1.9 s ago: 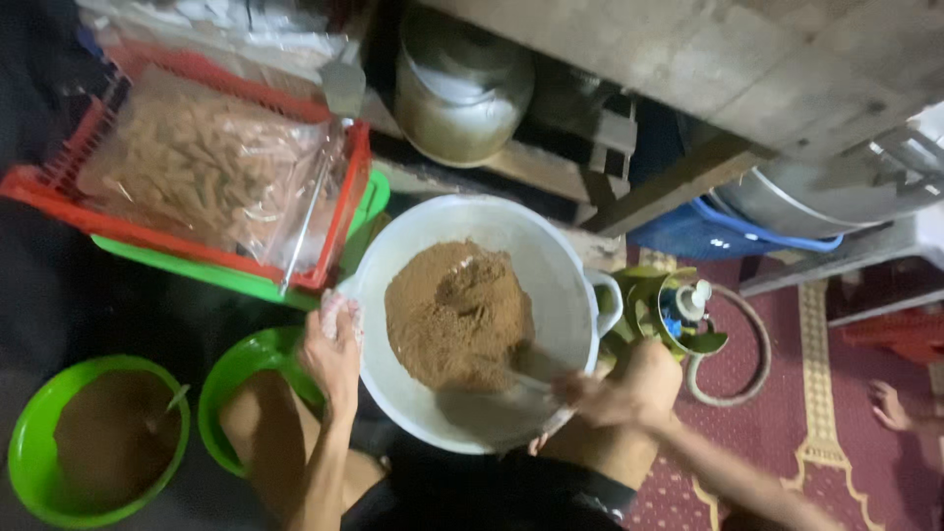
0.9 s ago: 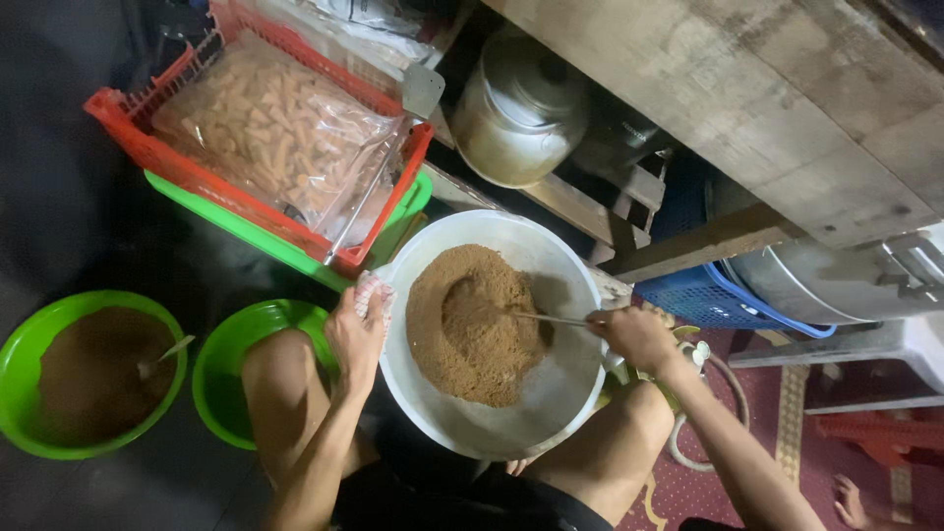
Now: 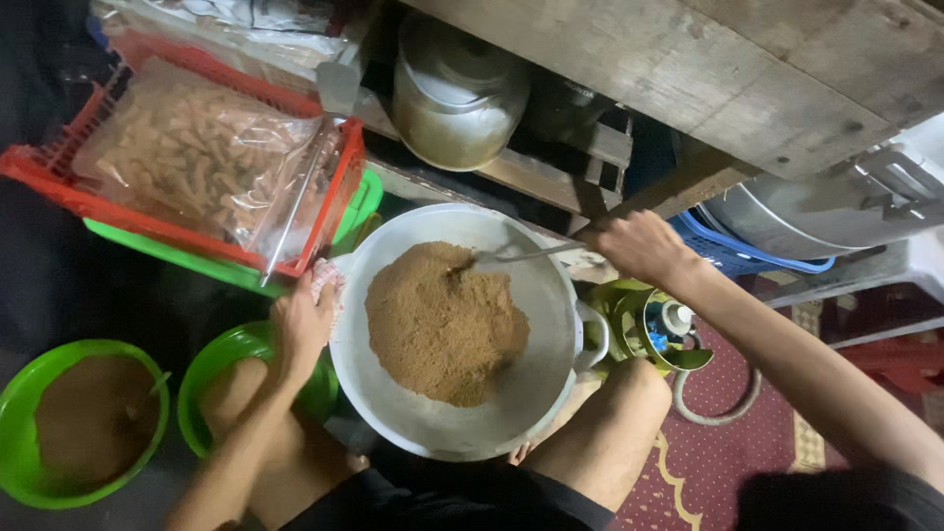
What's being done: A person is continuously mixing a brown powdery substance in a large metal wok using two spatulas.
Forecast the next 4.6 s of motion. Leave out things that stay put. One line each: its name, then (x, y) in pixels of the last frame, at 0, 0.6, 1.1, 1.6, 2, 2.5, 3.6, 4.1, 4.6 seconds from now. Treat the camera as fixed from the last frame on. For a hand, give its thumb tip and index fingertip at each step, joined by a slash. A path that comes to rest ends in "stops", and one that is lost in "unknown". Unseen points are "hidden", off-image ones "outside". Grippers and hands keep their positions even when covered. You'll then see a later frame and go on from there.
long metal spoon: (524, 255) (526, 281) (508, 250) (506, 351) (524, 286) (516, 282) (549, 246) (503, 254) (483, 239)
large metal wok: (454, 332) (451, 307) (462, 329) (468, 331) (470, 321) (464, 326) (457, 327) stops
red and white checkered cloth: (327, 283) (360, 407) (326, 360) (337, 316) (340, 352) (328, 336) (327, 334) (326, 332) (326, 309)
left hand: (329, 287)/(315, 280) (353, 389)/(338, 396) (324, 334)/(313, 333) (333, 300)/(327, 300) (334, 329)/(327, 333) (325, 317)/(314, 322) (328, 317)/(315, 321) (325, 316)/(313, 318) (332, 290)/(318, 294)
right hand: (602, 249)/(611, 257) (604, 306)/(606, 308) (582, 254)/(595, 259) (553, 373)/(570, 381) (584, 319)/(587, 314) (609, 299)/(605, 301) (621, 281)/(624, 280) (565, 261)/(573, 263) (532, 230)/(542, 228)

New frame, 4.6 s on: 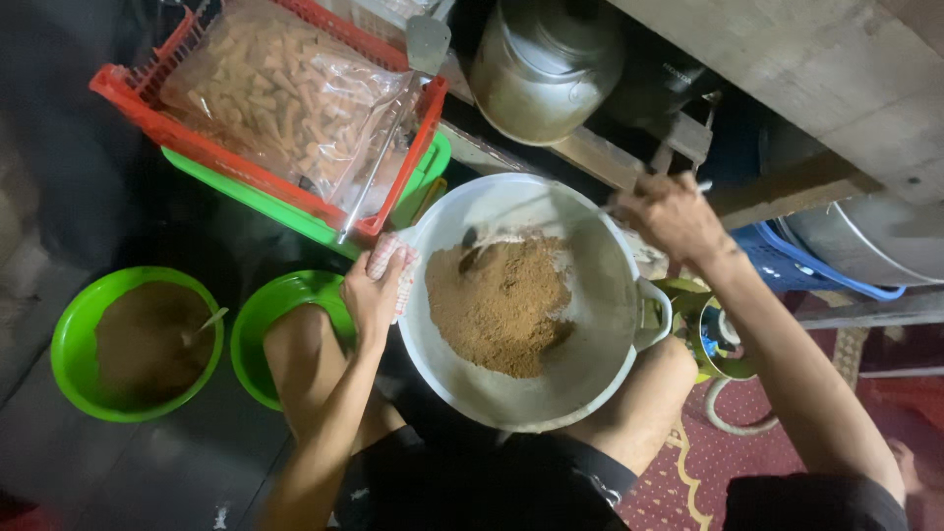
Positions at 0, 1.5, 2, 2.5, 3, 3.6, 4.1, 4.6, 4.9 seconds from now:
long metal spoon: (561, 221) (523, 229) (587, 218) (614, 212) (588, 256) (517, 252) (556, 199) (548, 224) (495, 250)
right hand: (616, 219)/(625, 218) (582, 213)/(586, 218) (662, 212)/(664, 222) (692, 250)/(697, 255) (680, 285)/(672, 293) (570, 237)/(577, 240) (623, 192)/(631, 202) (608, 222)/(621, 229) (539, 230)/(559, 237)

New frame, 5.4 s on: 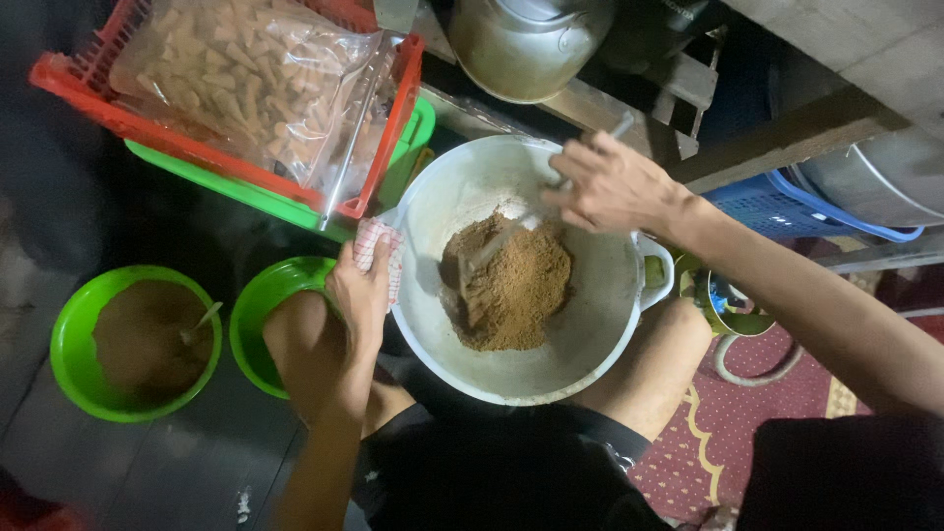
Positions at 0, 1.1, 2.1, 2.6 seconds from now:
long metal spoon: (509, 233) (564, 330) (588, 337) (515, 285)
right hand: (553, 209)/(559, 195) (633, 342)/(629, 336) (659, 342)/(668, 348) (543, 332)/(536, 346)

